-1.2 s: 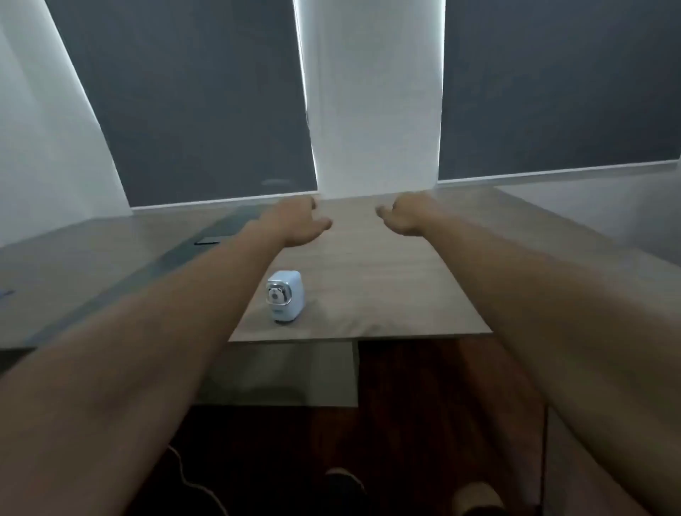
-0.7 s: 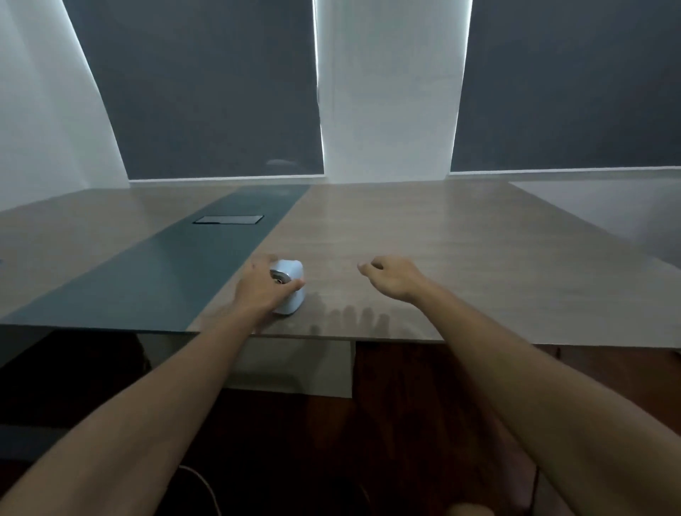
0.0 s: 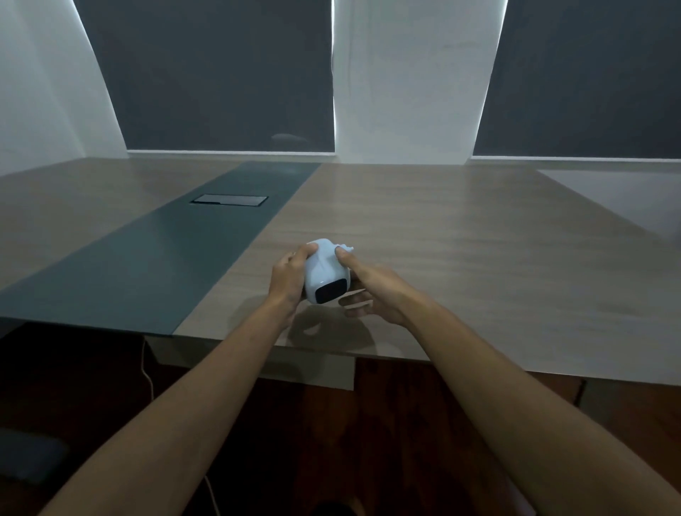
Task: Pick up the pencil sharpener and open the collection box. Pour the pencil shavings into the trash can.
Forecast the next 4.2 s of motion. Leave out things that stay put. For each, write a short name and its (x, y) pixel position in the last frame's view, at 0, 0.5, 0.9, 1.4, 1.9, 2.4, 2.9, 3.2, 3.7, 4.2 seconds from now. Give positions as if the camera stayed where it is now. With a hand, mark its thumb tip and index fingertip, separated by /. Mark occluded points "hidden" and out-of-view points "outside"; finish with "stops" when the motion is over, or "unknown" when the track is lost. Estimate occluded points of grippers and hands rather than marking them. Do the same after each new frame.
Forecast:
light blue pencil sharpener: (326, 271) (338, 266) (350, 281) (352, 289) stops
translucent shavings collection box: hidden (379, 273) (417, 289) (548, 326) outside outside outside outside outside outside
left hand: (317, 247)/(319, 255) (337, 246)/(328, 246) (361, 280)/(338, 257) (469, 271)/(447, 237) outside outside outside outside outside outside
right hand: (336, 251)/(333, 280) (387, 258)/(385, 265) (430, 305)/(434, 277) (572, 356)/(576, 314) outside outside outside outside outside outside

